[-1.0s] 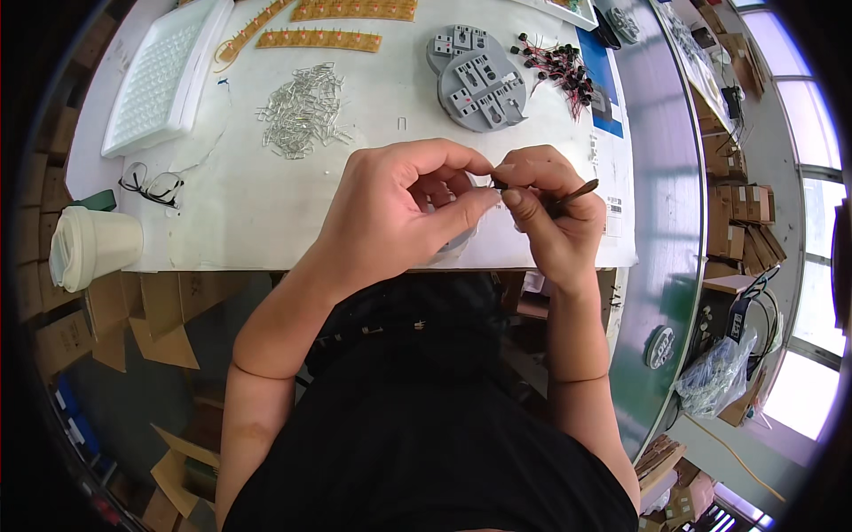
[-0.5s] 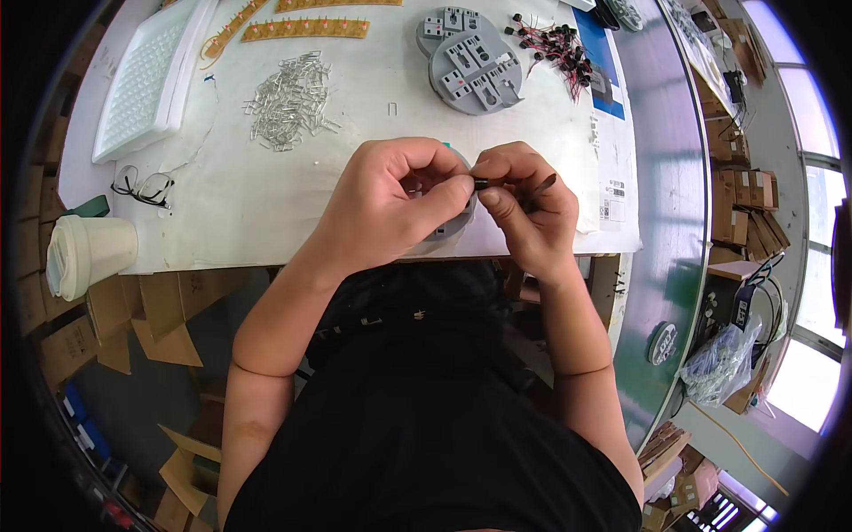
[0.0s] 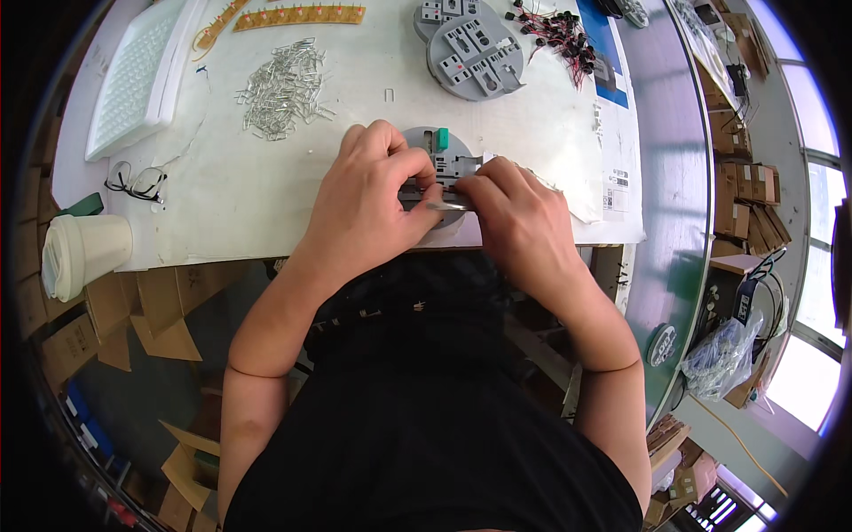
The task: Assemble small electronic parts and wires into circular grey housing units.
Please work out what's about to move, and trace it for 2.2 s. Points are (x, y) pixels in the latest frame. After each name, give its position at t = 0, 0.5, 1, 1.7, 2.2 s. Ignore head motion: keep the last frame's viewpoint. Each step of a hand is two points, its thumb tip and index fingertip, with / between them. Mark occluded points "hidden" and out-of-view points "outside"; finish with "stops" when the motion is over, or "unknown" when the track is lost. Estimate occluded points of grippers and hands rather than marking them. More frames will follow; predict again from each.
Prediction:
round grey housing with green part: (437, 178) (443, 183) (441, 176) (433, 169) (459, 176)
metal tweezers: (459, 207) (451, 234) (494, 234) (612, 236) (473, 174)
left hand: (426, 195)/(419, 185) (444, 215)/(451, 125) (440, 214)/(453, 119) (448, 219)/(446, 118) (442, 232)/(435, 121)
right hand: (473, 202)/(466, 187) (467, 217)/(455, 185) (488, 187)/(478, 177) (735, 184)/(656, 221) (483, 179)/(508, 188)

